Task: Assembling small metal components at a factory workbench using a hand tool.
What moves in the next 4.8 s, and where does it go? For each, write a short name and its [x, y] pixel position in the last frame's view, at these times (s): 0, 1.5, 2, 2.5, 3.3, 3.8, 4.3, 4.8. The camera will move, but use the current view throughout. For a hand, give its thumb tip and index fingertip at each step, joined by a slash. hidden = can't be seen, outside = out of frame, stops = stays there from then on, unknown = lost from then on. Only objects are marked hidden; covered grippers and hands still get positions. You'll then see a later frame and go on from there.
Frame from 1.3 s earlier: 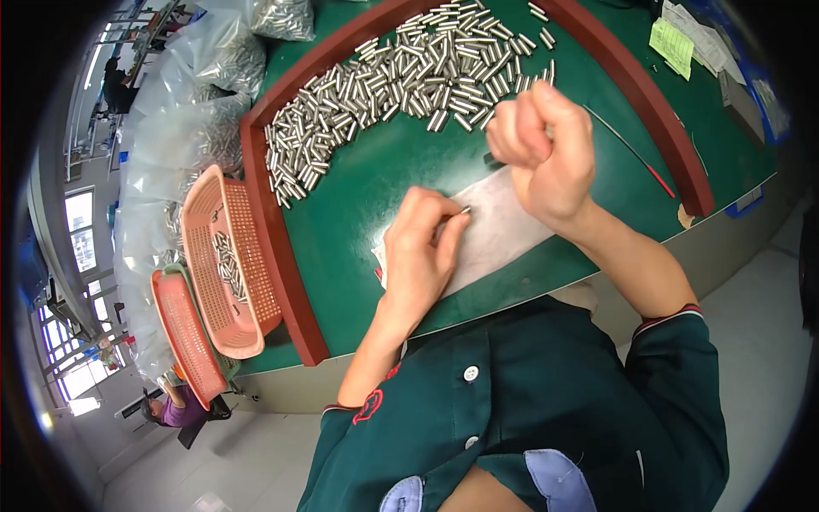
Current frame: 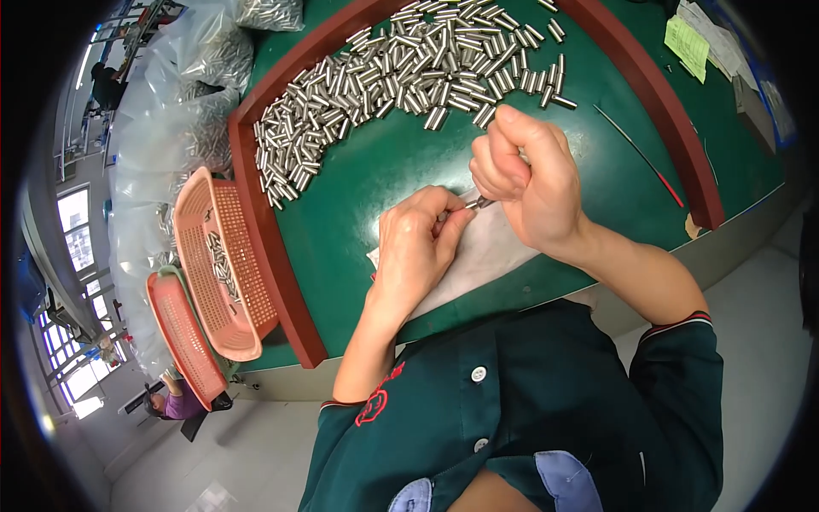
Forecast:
dark-bladed hand tool: [485, 201] [469, 196] [478, 174] [517, 158] [504, 177] [491, 202] [483, 207] [480, 209]
small steel cylinder: [470, 206] [475, 209] [467, 205] [398, 224] hidden hidden hidden hidden
small steel cylinder: [439, 119] [439, 119] [439, 119] [439, 119] [459, 224] [471, 218] stops
left hand: [462, 215]/[452, 214] [465, 220]/[455, 220] [460, 215]/[452, 216] [405, 151]/[409, 155] [471, 230]/[445, 230] [470, 231]/[454, 225] stops
right hand: [502, 110]/[527, 178] [500, 129]/[524, 201] [528, 97]/[543, 169] [578, 67]/[585, 135] [535, 79]/[555, 152] [501, 105]/[532, 172] [486, 118]/[526, 179] [484, 126]/[520, 192]

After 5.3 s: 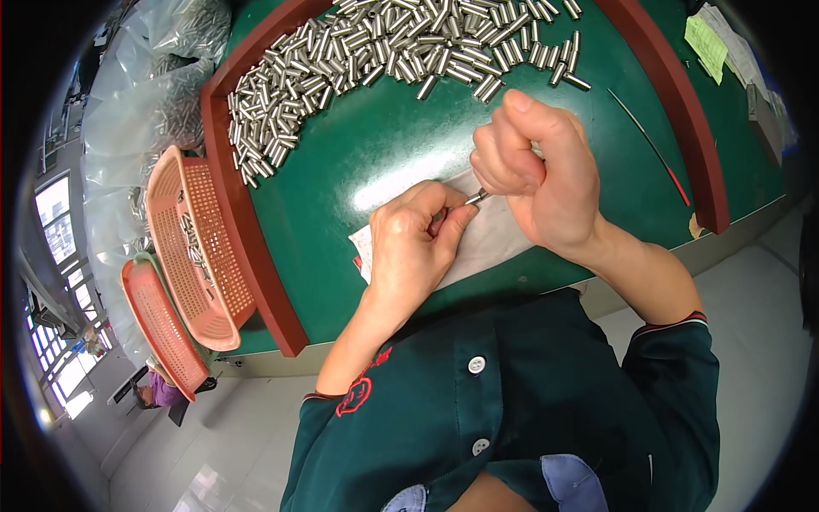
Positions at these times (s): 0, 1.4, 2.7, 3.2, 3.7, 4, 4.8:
dark-bladed hand tool: [485, 192] [523, 166] [510, 180] [501, 194] [496, 191] [495, 193] [512, 173]
small steel cylinder: [472, 198] [365, 158] hidden hidden hidden hidden hidden
small steel cylinder: [426, 87] [426, 87] [467, 195] [474, 192] [476, 192] [476, 193] [444, 198]
left hand: [463, 211]/[453, 208] [349, 148]/[365, 138] [473, 204]/[447, 202] [462, 203]/[454, 201] stops
right hand: [512, 96]/[540, 175] [580, 65]/[587, 139] [540, 74]/[562, 151] [519, 85]/[548, 163] [523, 89]/[550, 169] [518, 99]/[548, 177] [486, 163]/[499, 202]

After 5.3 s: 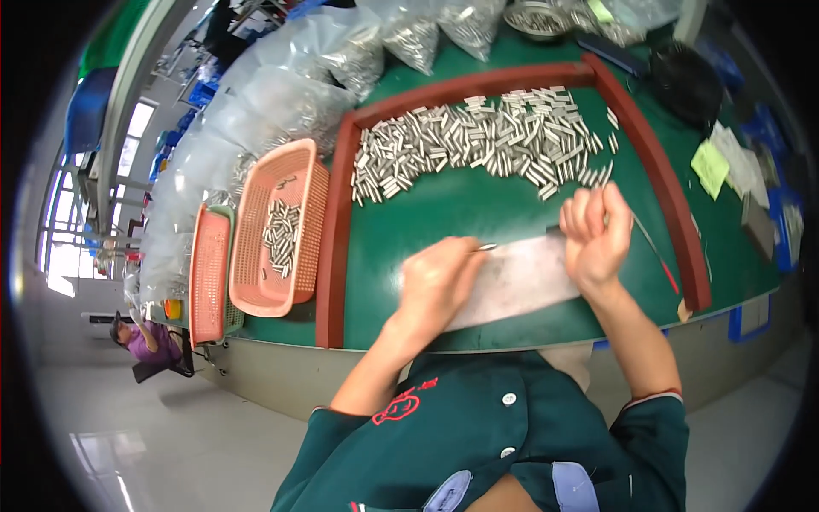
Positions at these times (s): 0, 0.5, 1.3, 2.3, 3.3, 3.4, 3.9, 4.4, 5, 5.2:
dark-bladed hand tool: [555, 230] [542, 238] hidden [541, 225] [521, 248] [521, 248] [519, 248] [529, 248] [541, 247] [536, 250]
small steel cylinder: hidden hidden hidden [503, 259] [506, 266] [507, 266] [507, 268] [493, 262] [472, 252] hidden
left hand: [471, 254]/[468, 248] [274, 219]/[257, 209] [401, 185]/[399, 176] [496, 264]/[494, 255] [494, 271]/[498, 263] [494, 271]/[500, 263] [495, 273]/[501, 265] [494, 273]/[503, 263] [467, 261]/[476, 248] [485, 252]/[483, 247]
right hand: [607, 183]/[597, 230] [593, 191]/[587, 242] [572, 164]/[568, 206] [590, 187]/[585, 236] [556, 199]/[557, 250] [556, 199]/[557, 251] [556, 201]/[555, 255] [533, 226]/[539, 275] [589, 191]/[583, 240] [577, 192]/[574, 240]

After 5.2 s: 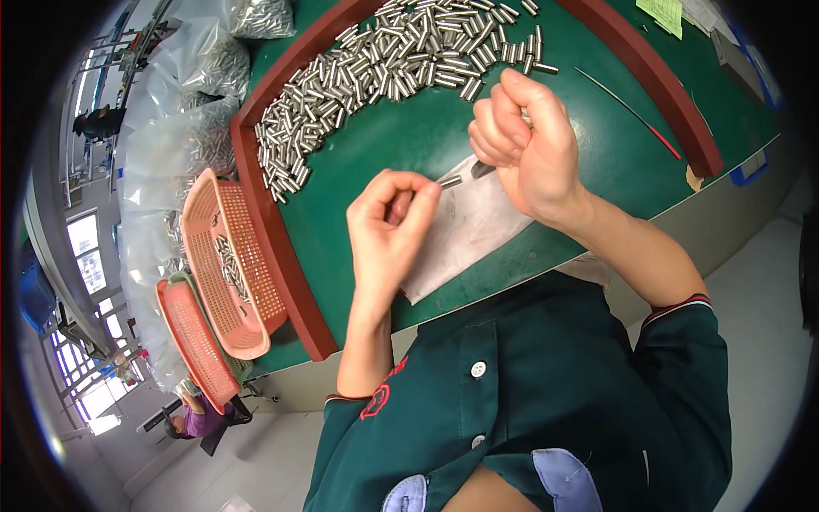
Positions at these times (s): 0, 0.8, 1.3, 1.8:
dark-bladed hand tool: [482, 169] [473, 177] [463, 178] hidden
small steel cylinder: [450, 183] [463, 191] stops
left hand: [428, 193]/[424, 187] [457, 203]/[448, 200] [459, 203]/[451, 203] [459, 204]/[451, 206]
right hand: [506, 75]/[528, 137] [488, 93]/[520, 155] [478, 101]/[511, 163] [463, 125]/[500, 189]

